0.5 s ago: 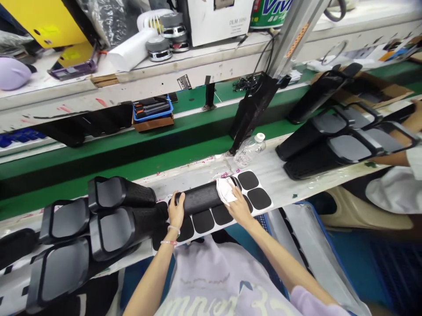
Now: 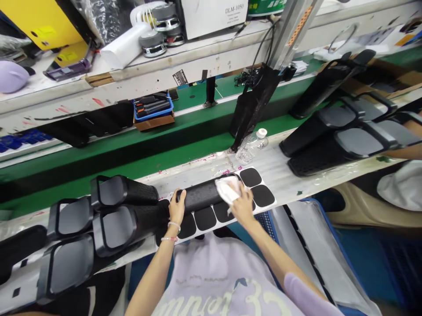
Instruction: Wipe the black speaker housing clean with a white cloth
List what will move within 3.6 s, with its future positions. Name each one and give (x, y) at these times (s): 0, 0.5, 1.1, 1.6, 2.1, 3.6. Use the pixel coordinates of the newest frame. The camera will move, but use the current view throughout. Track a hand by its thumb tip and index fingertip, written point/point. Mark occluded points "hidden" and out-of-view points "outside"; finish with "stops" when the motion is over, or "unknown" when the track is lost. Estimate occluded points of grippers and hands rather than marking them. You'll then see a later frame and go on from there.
white cloth: (228, 190) (246, 197) (242, 202) (242, 202) (306, 152) (282, 177)
clear plastic bottle with white cap: (253, 146) (253, 146) (253, 146) (253, 146) (253, 146) (289, 144)
left hand: (183, 190)/(180, 188) (222, 200)/(219, 182) (222, 200)/(223, 189) (221, 199)/(222, 188) (222, 199)/(222, 190) (225, 200)/(219, 181)
right hand: (229, 198)/(224, 193) (255, 194)/(249, 195) (249, 195)/(245, 195) (250, 195)/(245, 195) (294, 155)/(285, 153) (283, 160)/(285, 157)

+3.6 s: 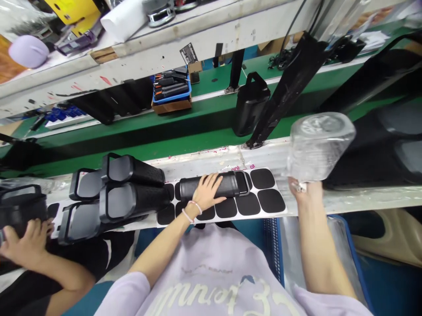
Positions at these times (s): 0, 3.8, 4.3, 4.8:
black speaker housing: (212, 186) hidden (166, 206) (186, 218)
white cloth: (300, 185) (167, 230) (217, 213) (267, 196)
clear plastic bottle with white cap: (318, 147) (285, 146) stops
right hand: (306, 166)/(309, 163) (179, 248)/(155, 222) unknown

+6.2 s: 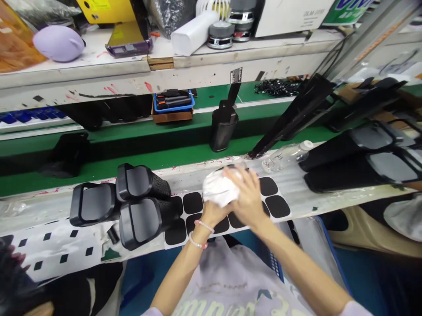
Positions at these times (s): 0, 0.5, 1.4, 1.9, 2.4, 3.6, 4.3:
black speaker housing: (228, 191) (230, 186) (231, 181) (224, 178) (228, 178) (260, 195) (261, 213)
white cloth: (220, 186) (264, 194) (232, 162) (263, 155) (246, 159) (292, 201) (318, 226)
left hand: (237, 195)/(229, 177) (239, 199)/(219, 177) (239, 180)/(227, 164) (233, 169)/(218, 156) (237, 169)/(220, 157) (268, 212)/(247, 172) (266, 232)/(255, 186)
right hand: (236, 183)/(226, 168) (273, 185)/(267, 187) (245, 164)/(237, 157) (262, 152)/(249, 155) (260, 150)/(248, 163) (313, 187)/(296, 193) (327, 184)/(299, 201)

